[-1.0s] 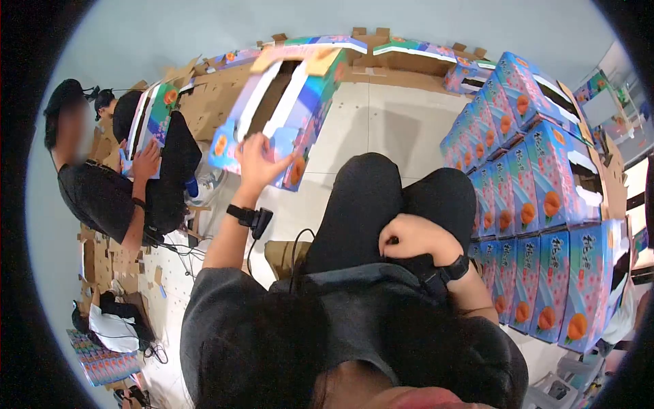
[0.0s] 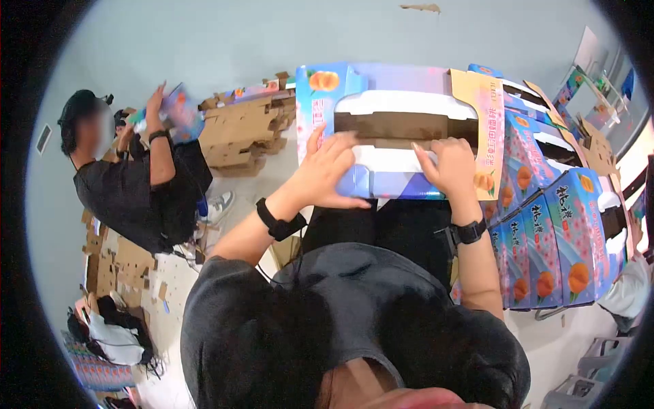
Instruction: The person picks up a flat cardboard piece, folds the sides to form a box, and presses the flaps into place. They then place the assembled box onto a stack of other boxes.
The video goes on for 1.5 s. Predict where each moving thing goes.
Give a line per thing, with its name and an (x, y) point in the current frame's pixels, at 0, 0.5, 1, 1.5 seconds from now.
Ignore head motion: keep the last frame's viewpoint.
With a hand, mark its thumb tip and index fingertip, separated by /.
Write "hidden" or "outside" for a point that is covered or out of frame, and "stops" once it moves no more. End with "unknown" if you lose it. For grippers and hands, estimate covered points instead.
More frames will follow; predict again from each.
blue and pink peach carton: (399, 133) (397, 134) (383, 145) (393, 151)
left hand: (367, 204)/(350, 166) (404, 169)/(383, 151) (402, 209)/(380, 190) (401, 274)/(415, 241)
right hand: (413, 151)/(433, 156) (415, 148)/(432, 156) (472, 125)/(480, 109) (488, 154)/(495, 137)

